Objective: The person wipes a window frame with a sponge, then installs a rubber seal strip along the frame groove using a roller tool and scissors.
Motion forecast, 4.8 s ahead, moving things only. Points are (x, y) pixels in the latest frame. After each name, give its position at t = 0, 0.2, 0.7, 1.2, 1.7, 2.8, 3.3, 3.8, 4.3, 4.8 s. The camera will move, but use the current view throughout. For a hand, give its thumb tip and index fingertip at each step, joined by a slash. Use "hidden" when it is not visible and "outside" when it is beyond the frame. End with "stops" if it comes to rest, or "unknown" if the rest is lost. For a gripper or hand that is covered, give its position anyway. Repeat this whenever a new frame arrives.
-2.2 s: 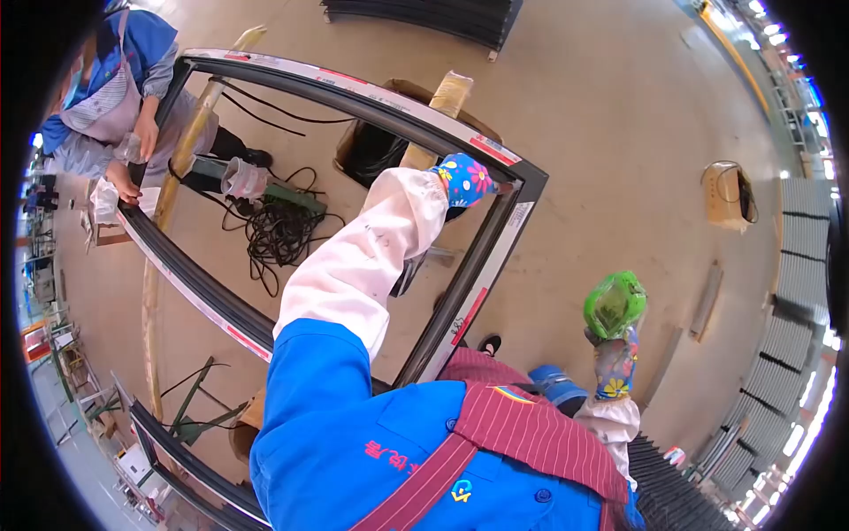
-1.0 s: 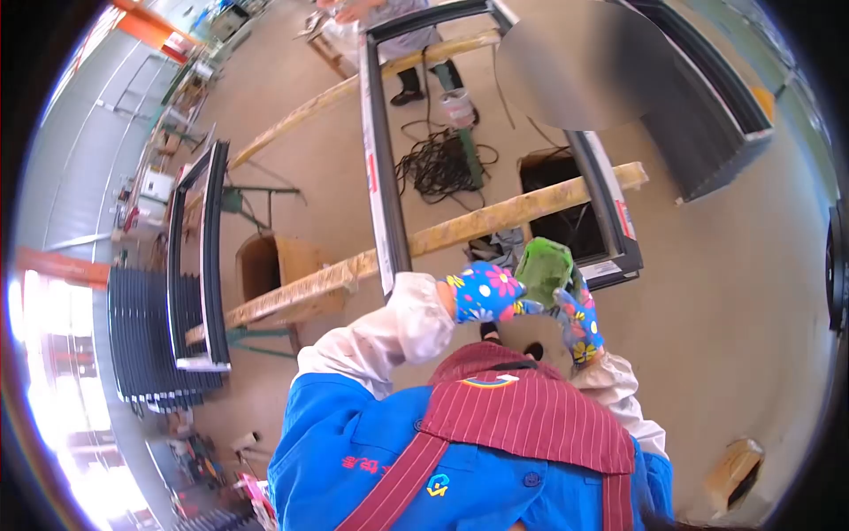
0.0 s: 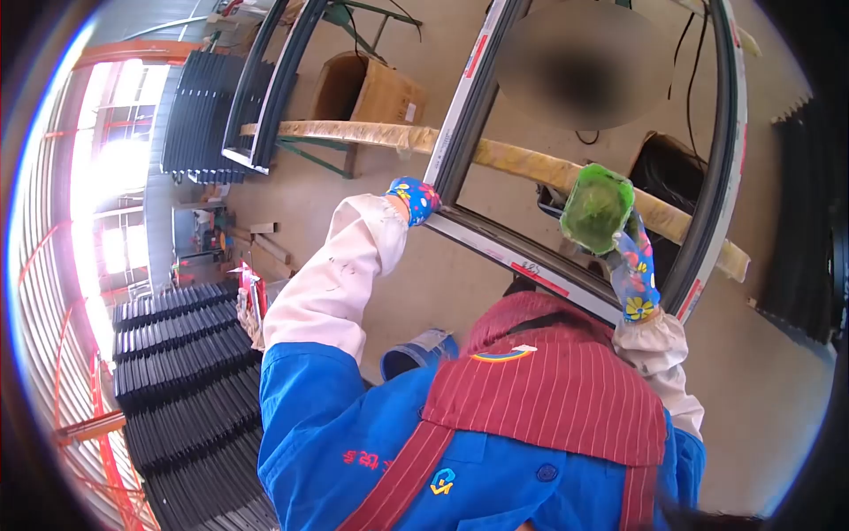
green plastic tub: (597, 208) (621, 211) (627, 196) (626, 196) (627, 194) (620, 194) (620, 188) (626, 187) (493, 225) (251, 375)
left hand: (418, 212)/(430, 209) (414, 213)/(432, 205) (501, 173)/(486, 171) (474, 176)/(475, 182) (471, 182)/(473, 187) (460, 175)/(472, 179) (513, 183)/(491, 186) (528, 200)/(494, 190) (358, 252)/(388, 227) (268, 375)/(271, 357)
right hand: (618, 234)/(625, 200) (646, 241)/(642, 208) (646, 214)/(632, 191) (645, 216)/(636, 193) (645, 211)/(635, 191) (639, 218)/(633, 194) (638, 215)/(631, 198) (645, 204)/(635, 185) (548, 227)/(541, 199) (274, 354)/(282, 343)

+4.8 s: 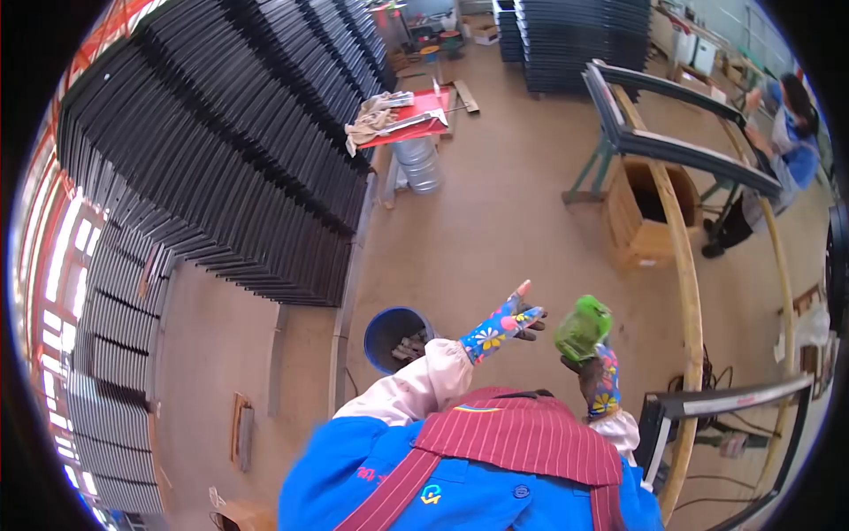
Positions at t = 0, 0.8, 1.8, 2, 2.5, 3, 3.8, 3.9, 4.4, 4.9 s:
green plastic tub: (584, 328) (461, 127) (418, 98) stops
beige cloth rag: (370, 125) (370, 125) (370, 125) (370, 125) (375, 127) (356, 68) (348, 54) (348, 52) (340, 44) (345, 55)
left hand: (537, 311)/(530, 285) (383, 222)/(395, 229) (359, 128)/(350, 131) (369, 121)/(362, 130) (379, 130)/(372, 136) (367, 70)/(370, 73) (367, 60)/(363, 49) (364, 58)/(365, 59) (332, 56)/(351, 55) (325, 63)/(345, 61)
right hand: (602, 341)/(590, 325) (469, 119)/(464, 123) (421, 94)/(422, 97) (421, 99)/(423, 101) (425, 95)/(428, 92) (371, 74)/(368, 75) (367, 57)/(362, 59) (364, 55)/(359, 57) (345, 51)/(344, 53) (365, 70)/(365, 65)

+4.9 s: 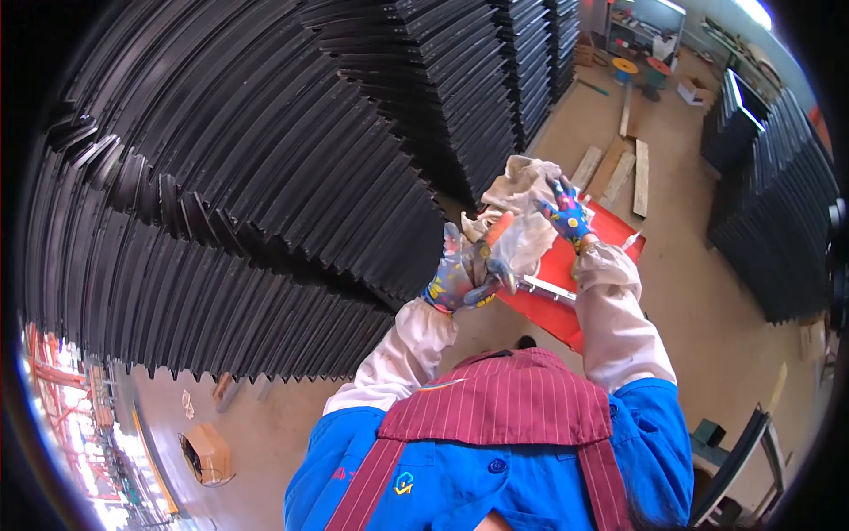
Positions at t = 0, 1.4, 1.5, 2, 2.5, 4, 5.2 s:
beige cloth rag: (517, 236) (506, 254) stops
left hand: (443, 223)/(510, 219) (720, 393)/(710, 400) (729, 386)/(721, 392) (770, 306)/(764, 311) (776, 291)/(769, 296) (765, 421)/(770, 437) (716, 371)/(707, 394)
right hand: (546, 201)/(551, 179) (704, 476)/(706, 472) (712, 470)/(714, 467) (781, 399)/(789, 398) (785, 418)/(783, 438) (636, 215)/(630, 214) (551, 243)/(552, 239)

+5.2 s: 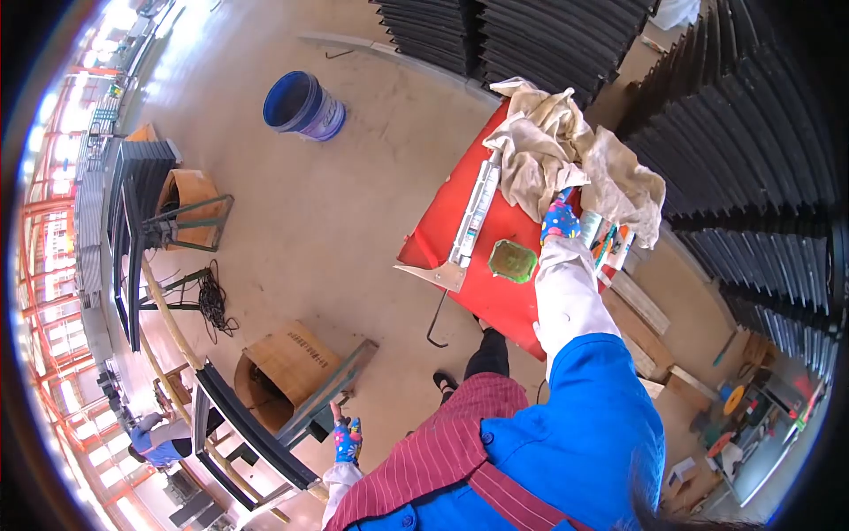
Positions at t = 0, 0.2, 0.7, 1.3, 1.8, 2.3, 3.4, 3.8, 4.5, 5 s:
red roller tool with white wheel: hidden hidden (610, 187) (338, 357) outside outside outside outside outside outside
red-handled scissors: hidden hidden (597, 213) (318, 372) outside outside outside outside outside outside
left hand: (357, 420)/(331, 402) (357, 415)/(332, 398) (367, 401)/(348, 382) (330, 442)/(337, 381) outside outside outside outside outside outside/(236, 530)
right hand: (552, 204)/(558, 207) (551, 199)/(558, 190) (617, 198)/(624, 180) (464, 411)/(437, 387) outside outside outside outside outside outside/(234, 529)

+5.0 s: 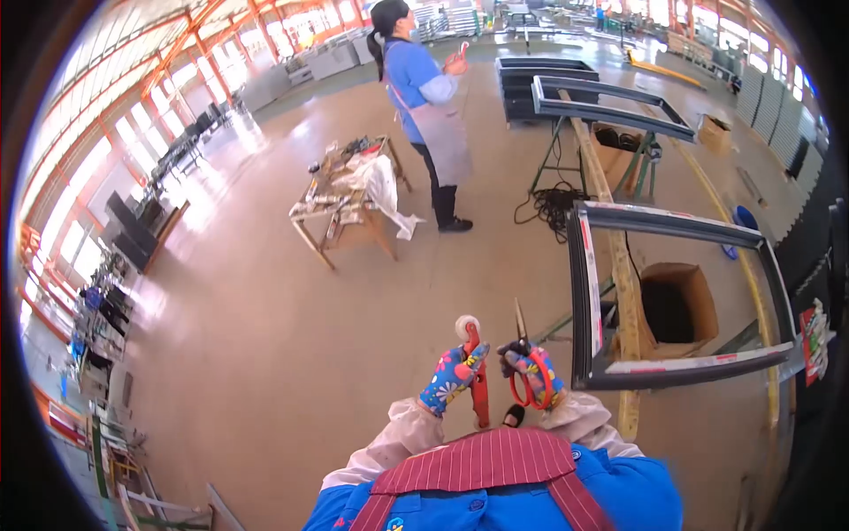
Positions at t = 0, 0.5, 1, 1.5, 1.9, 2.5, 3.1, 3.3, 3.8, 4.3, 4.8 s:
red roller tool with white wheel: (475, 366) (508, 279) (491, 252) (562, 243) (616, 244) (619, 209) (623, 185) (626, 171) (626, 194) (657, 325) (657, 313)
red-handled scissors: (528, 365) (518, 308) (488, 277) (546, 262) (607, 248) (619, 220) (620, 186) (619, 173) (623, 199) (645, 332) (646, 320)
left hand: (485, 347)/(480, 362) (507, 272)/(509, 281) (489, 245)/(495, 245) (547, 222)/(551, 224) (614, 225)/(619, 232) (627, 203)/(628, 207) (616, 122)/(616, 128) (611, 121)/(615, 133) (615, 191)/(621, 193) (597, 233)/(590, 233) (600, 225)/(593, 223)
right hand: (510, 355)/(501, 352) (498, 295)/(503, 275) (478, 255)/(491, 252) (544, 245)/(552, 240) (600, 240)/(605, 233) (605, 206)/(610, 209) (609, 184)/(612, 185) (618, 170)/(611, 174) (620, 193)/(618, 190) (665, 320)/(664, 316) (665, 309)/(663, 305)

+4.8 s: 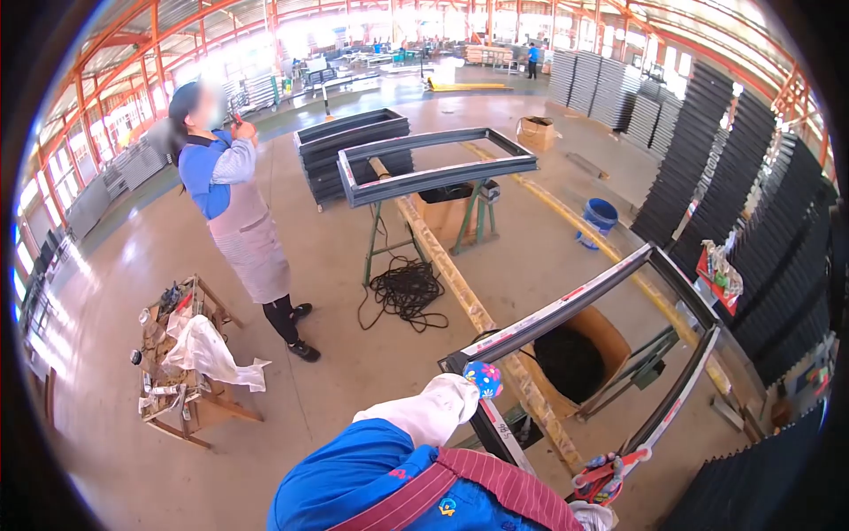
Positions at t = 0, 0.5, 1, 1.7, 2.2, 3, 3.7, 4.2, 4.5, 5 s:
red roller tool with white wheel: (612, 467) (621, 474) (632, 475) (630, 470) (630, 471) (633, 468) (617, 491) (614, 525) outside (594, 530)
red-handled scissors: (604, 481) (607, 485) (610, 481) (613, 483) (615, 485) (616, 481) (598, 501) outside outside outside
left hand: (501, 387)/(490, 384) (499, 383)/(491, 381) (499, 383)/(492, 378) (500, 380)/(493, 377) (499, 379)/(493, 378) (499, 378)/(492, 380) (536, 389)/(535, 385) (534, 366)/(534, 364) (535, 367)/(532, 366) (601, 389)/(597, 389)
right hand: (619, 460)/(614, 455) (636, 459)/(625, 466) (629, 461)/(626, 464) (636, 461)/(631, 469) (629, 466)/(630, 459) (638, 460)/(629, 464) (614, 491)/(613, 483) (605, 525)/(607, 520) outside outside/(583, 527)

